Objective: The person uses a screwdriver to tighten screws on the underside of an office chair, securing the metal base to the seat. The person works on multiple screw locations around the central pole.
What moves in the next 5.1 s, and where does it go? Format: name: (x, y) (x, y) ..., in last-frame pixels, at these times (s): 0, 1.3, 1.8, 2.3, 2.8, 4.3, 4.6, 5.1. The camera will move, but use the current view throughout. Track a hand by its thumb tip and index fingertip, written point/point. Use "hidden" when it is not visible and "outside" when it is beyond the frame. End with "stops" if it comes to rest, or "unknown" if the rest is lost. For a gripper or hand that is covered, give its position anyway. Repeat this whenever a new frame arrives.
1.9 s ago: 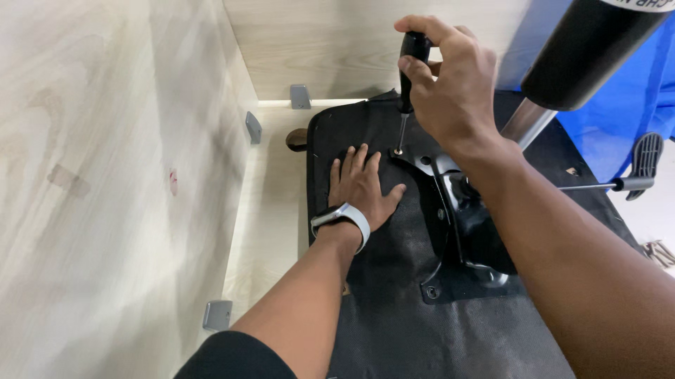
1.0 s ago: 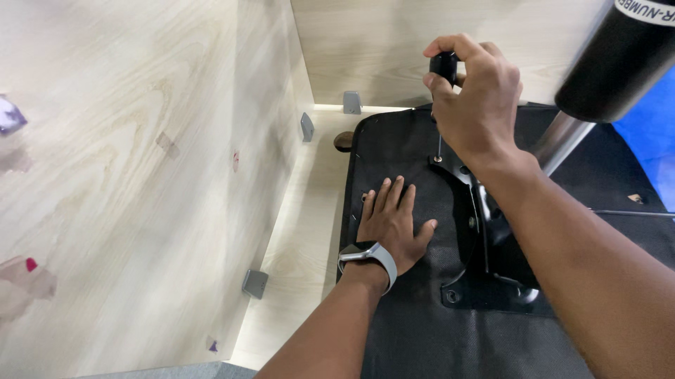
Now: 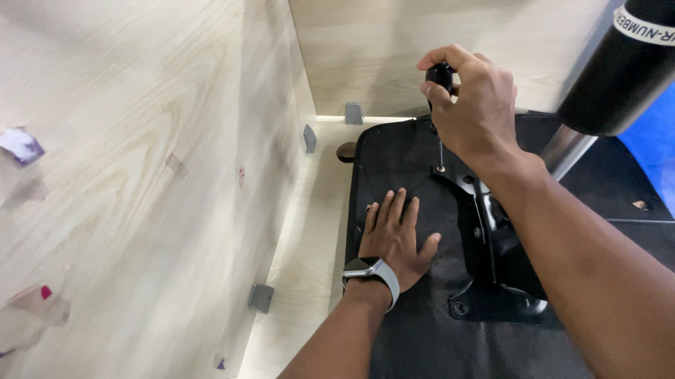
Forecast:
black-handled screwdriver: (438, 103) (461, 108) (458, 109) (453, 107) stops
left hand: (435, 236)/(412, 196) (432, 224)/(415, 179) (437, 230)/(429, 172) (441, 227)/(429, 167) (438, 227)/(438, 175) (437, 227)/(433, 171) stops
right hand: (425, 83)/(425, 60) (474, 84)/(466, 55) (455, 80)/(457, 66) (464, 81)/(462, 55) (443, 84)/(454, 59) (454, 80)/(453, 62) (461, 83)/(456, 52) (448, 82)/(450, 62)

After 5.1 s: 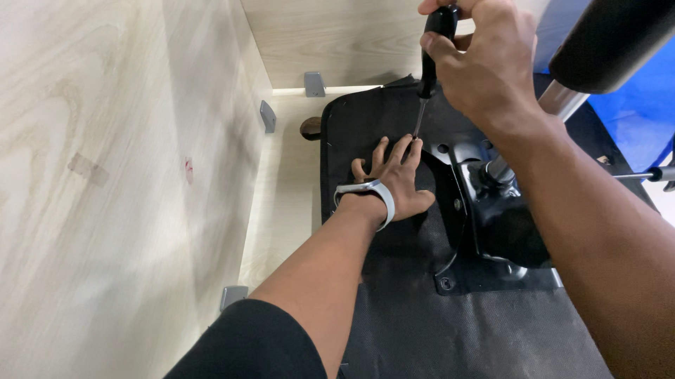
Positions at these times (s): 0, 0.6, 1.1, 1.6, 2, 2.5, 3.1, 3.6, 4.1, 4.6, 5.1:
left hand: (424, 204)/(416, 142) (422, 203)/(415, 141) (422, 204)/(416, 143) (421, 204)/(415, 143) (421, 205)/(416, 144) (422, 206)/(416, 143) (423, 204)/(408, 142) (420, 171)/(390, 121) (424, 81)/(422, 72) (435, 86)/(428, 76) (440, 94)/(436, 81)
right hand: (428, 36)/(430, 11) (425, 32)/(437, 4) (449, 30)/outside (426, 37)/(431, 8) (435, 41)/(430, 1) (421, 38)/(420, 3) (409, 41)/(431, 12) (433, 42)/(445, 5) (422, 43)/(411, 6) (408, 44)/(424, 11) (440, 39)/outside

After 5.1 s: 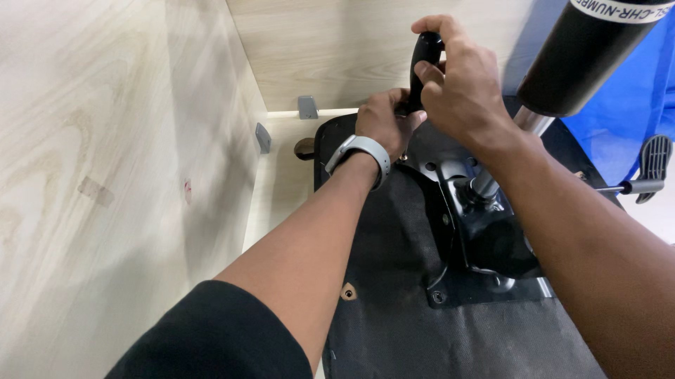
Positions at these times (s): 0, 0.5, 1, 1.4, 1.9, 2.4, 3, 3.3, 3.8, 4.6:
left hand: (424, 115)/(420, 104) (426, 124)/(415, 112) (425, 202)/(404, 156) (424, 202)/(403, 156) (425, 208)/(404, 156) stops
right hand: (421, 67)/(419, 28) (413, 64)/(420, 37) (422, 63)/(421, 30) (415, 66)/(414, 35) (423, 59)/(426, 31) (421, 61)/(427, 36) (413, 60)/(422, 35) (413, 63)/(411, 27) (397, 66)/(406, 45) (388, 64)/(397, 40)

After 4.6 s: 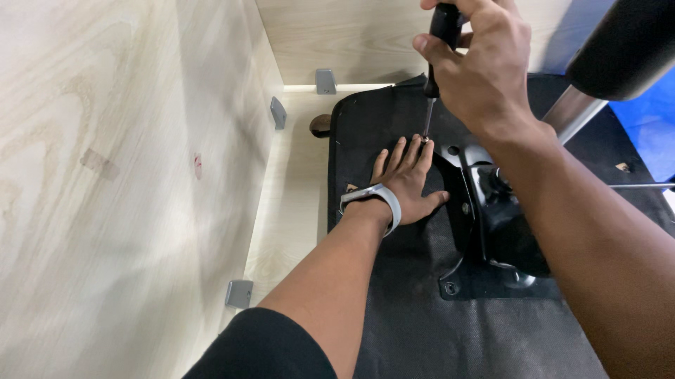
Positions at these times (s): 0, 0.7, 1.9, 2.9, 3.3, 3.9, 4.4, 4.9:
right hand: (417, 33)/(431, 4) (418, 37)/(431, 6) (421, 41)/(415, 13) (438, 37)/(452, 8) (446, 41)/(457, 7) (434, 33)/outside (427, 36)/(433, 15) (436, 44)/(442, 6)

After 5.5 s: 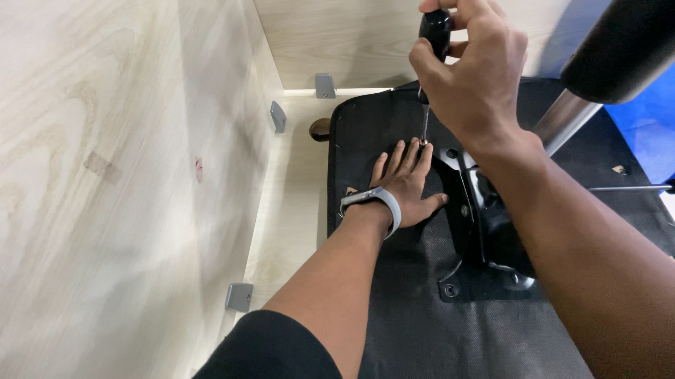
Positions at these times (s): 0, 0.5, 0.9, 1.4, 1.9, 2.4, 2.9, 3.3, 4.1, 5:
black-handled screwdriver: (428, 67) (435, 71) (434, 73) (442, 67) (435, 65) (430, 70) (439, 66) (443, 69) (436, 70) (436, 72)
right hand: (424, 36)/(430, 8) (421, 40)/(435, 9) (430, 38)/(438, 13) (436, 31)/(449, 13) (442, 32)/(446, 10) (423, 32)/(431, 10) (450, 29)/(442, 5) (433, 34)/(447, 8) (430, 36)/(434, 10) (426, 42)/(436, 12)

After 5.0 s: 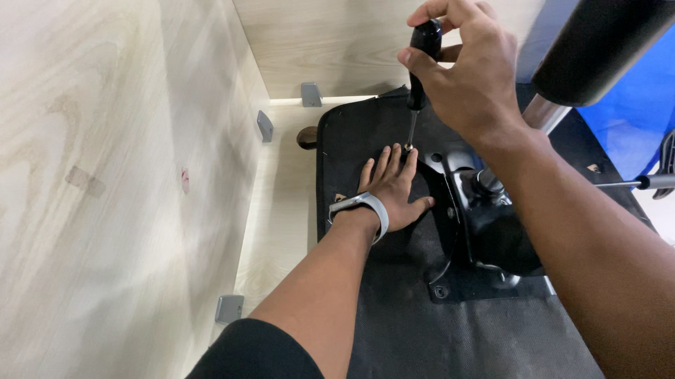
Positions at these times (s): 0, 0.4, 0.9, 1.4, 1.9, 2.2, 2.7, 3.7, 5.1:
right hand: (408, 49)/(416, 21) (416, 46)/(411, 21) (413, 51)/(428, 20) (424, 53)/(417, 23) (405, 57)/(418, 25) (415, 51)/(417, 21) (406, 50)/(420, 16) (417, 47)/(431, 12) (423, 50)/(416, 18)

